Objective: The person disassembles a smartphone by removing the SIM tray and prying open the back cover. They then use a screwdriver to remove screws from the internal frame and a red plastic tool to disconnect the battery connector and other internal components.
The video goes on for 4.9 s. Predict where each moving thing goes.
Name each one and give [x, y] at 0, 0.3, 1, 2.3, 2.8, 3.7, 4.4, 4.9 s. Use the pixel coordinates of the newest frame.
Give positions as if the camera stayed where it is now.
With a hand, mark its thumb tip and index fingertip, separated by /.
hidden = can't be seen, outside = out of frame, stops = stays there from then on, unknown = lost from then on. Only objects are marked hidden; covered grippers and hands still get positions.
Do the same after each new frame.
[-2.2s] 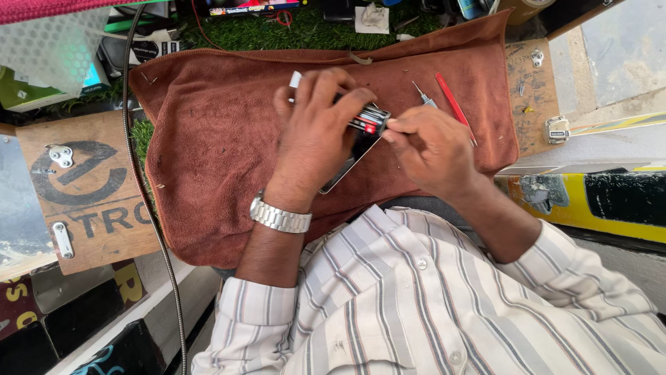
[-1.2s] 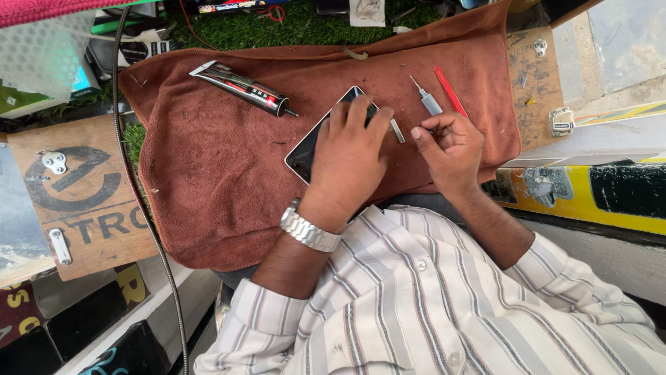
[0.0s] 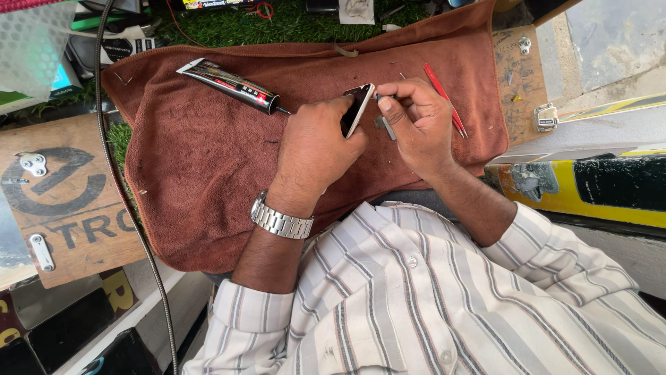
left hand: [357, 131]/[352, 106] [359, 130]/[351, 109] [361, 135]/[353, 109] [360, 130]/[354, 118] [360, 136]/[355, 120] [360, 141]/[352, 112] stops
right hand: [382, 102]/[380, 93] [381, 105]/[379, 94] [375, 105]/[379, 95] [450, 29]/[445, 66] [395, 11]/[419, 56] [366, 116]/[383, 113] [375, 107]/[372, 94] [369, 104]/[370, 94]

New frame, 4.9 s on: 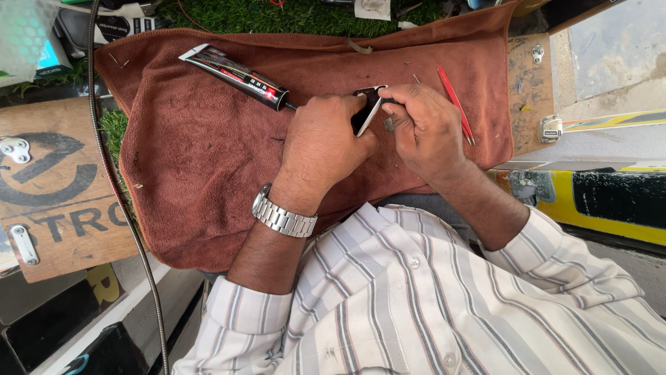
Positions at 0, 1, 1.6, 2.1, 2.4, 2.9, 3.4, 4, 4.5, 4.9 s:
black glue tube: [236, 76] [236, 76] [236, 76] [369, 90] [422, 115] [432, 119] stops
small black pin cap: [388, 100] [401, 102] [423, 120] [441, 109] [475, 100] [475, 103] [473, 103] [471, 105] [461, 117] [472, 106]
black-screen smartphone with pale gold frame: [365, 115] [371, 114] [385, 120] stops
left hand: [367, 137]/[364, 109] [372, 138]/[365, 107] [304, 120]/[319, 78] [378, 108]/[368, 72] [429, 136]/[420, 101] [441, 144]/[431, 108] [436, 145]/[428, 113] [435, 144]/[427, 113] [430, 142]/[421, 109] [429, 144]/[423, 111]
right hand: [384, 103]/[385, 93] [402, 100]/[401, 91] [418, 128]/[418, 112] [448, 117]/[438, 101] [485, 107]/[479, 91] [482, 113]/[477, 96] [481, 112]/[474, 97] [478, 114]/[476, 96] [464, 122]/[464, 111] [475, 116]/[475, 93]

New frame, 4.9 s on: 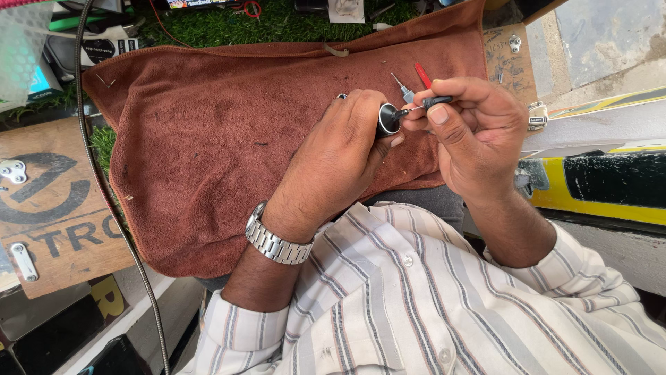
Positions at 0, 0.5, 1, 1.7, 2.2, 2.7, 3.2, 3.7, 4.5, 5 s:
black glue tube: [386, 120] [384, 122] [380, 148] [367, 157] [405, 11] [357, 135] [374, 42] hidden hidden hidden
small black pin cap: [437, 101] [428, 105] [411, 134] hidden hidden [389, 126] [427, 59] hidden hidden hidden
black-screen smartphone with pale gold frame: [335, 124] [335, 124] [335, 124] [335, 124] [335, 124] [335, 124] [335, 124] [352, 129] [332, 116] [329, 106]
black SIM tray: [375, 142] [375, 142] [375, 142] [375, 142] [375, 142] [375, 142] [375, 142] [375, 142] [372, 126] [368, 125]
left hand: [398, 142]/[387, 111] [396, 140]/[379, 109] [402, 161]/[383, 133] [384, 176]/[374, 138] [362, 136]/[328, 89] [376, 160]/[363, 133] [379, 131]/[353, 108] [351, 172]/[338, 90] [352, 156]/[333, 78] [344, 144]/[312, 70]
right hand: [441, 110]/[439, 87] [426, 110]/[427, 92] [409, 122]/[417, 126] [390, 142]/[407, 168] [439, 40]/[423, 67] [389, 127]/[394, 124] [441, 47]/[429, 74] [385, 100]/[381, 98] [385, 112]/[379, 125] [383, 125]/[385, 129]

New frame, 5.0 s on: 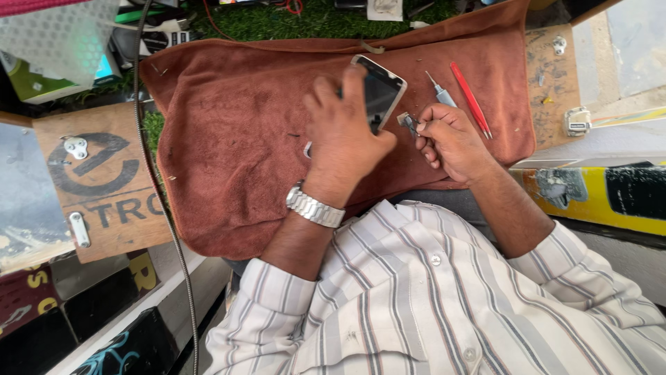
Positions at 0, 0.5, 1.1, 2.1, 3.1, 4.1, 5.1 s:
black-screen smartphone with pale gold frame: [373, 101] [396, 122] [385, 134] [394, 120] [394, 110] [387, 112] [440, 111]
black SIM tray: [408, 123] [408, 121] [400, 124] [315, 109] stops
small metal prying blade: hidden hidden hidden hidden hidden [435, 140] [514, 77]
left hand: [382, 141]/[357, 67] [395, 153]/[387, 87] [402, 127]/[393, 119] [393, 156]/[379, 82] [414, 119]/[383, 52] [369, 76]/[375, 82] [442, 104]/[430, 87]
right hand: [421, 125]/[423, 129] [423, 120]/[425, 125] [413, 132]/[410, 130] [423, 124]/[412, 102] [410, 131]/[412, 102] [431, 169]/[432, 143] [513, 90]/[502, 86]

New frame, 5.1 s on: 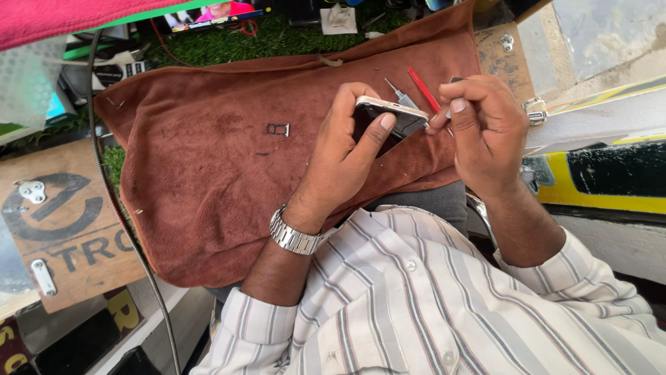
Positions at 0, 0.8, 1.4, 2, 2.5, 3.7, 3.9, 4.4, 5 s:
black-screen smartphone with pale gold frame: [389, 123] [393, 120] [397, 115] [398, 119] [393, 123] [381, 121] [375, 129] stops
small metal prying blade: [456, 82] [437, 120] [433, 121] [431, 125] [425, 127] [423, 111] [429, 114] [413, 108] [411, 112]
left hand: [390, 116]/[378, 101] [396, 119]/[384, 110] [398, 118]/[390, 103] [398, 120]/[388, 113] [394, 124]/[380, 116] [401, 125]/[378, 114] [383, 112]/[364, 107] [376, 112]/[358, 112] [384, 113]/[362, 117]
right hand: [455, 95]/[445, 93] [439, 122]/[447, 112] [438, 118]/[448, 113] [434, 116]/[442, 116] [427, 120]/[435, 122] [429, 115]/[434, 106] [436, 117]/[445, 107] [420, 117]/[427, 110] [408, 118]/[422, 122]

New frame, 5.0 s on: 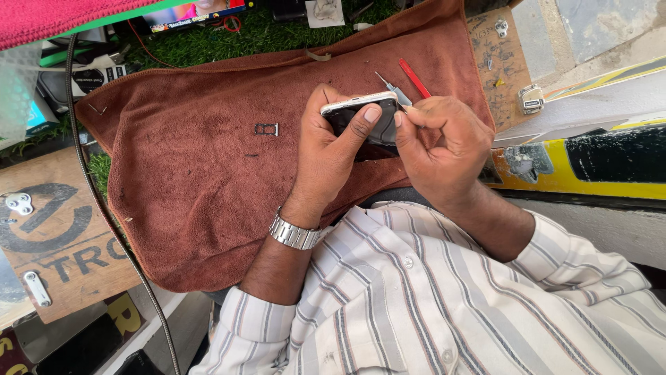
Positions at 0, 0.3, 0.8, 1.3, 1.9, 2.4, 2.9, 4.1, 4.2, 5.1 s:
black-screen smartphone with pale gold frame: [365, 123] [364, 123] [367, 127] [356, 121] [356, 124] [356, 122] [350, 123] [344, 119] [343, 120] [336, 123]
small metal prying blade: [402, 108] [398, 108] [407, 107] [391, 115] [393, 121] [392, 118] [389, 128] [388, 132] [389, 133] [396, 130]
left hand: [374, 110]/[352, 115] [370, 110]/[350, 118] [374, 112]/[355, 114] [352, 100]/[337, 111] [367, 110]/[338, 108] [368, 110]/[340, 106] [360, 107]/[333, 104] [345, 102]/[323, 99] [349, 101]/[325, 101] [344, 103]/[293, 78]
right hand: [399, 115]/[413, 118] [394, 115]/[406, 117] [406, 113]/[420, 113] [387, 121]/[401, 121] [391, 126]/[403, 127] [390, 125]/[393, 123] [386, 135]/[391, 129] [388, 138]/[397, 133] [387, 138]/[397, 136] [397, 128]/[393, 128]

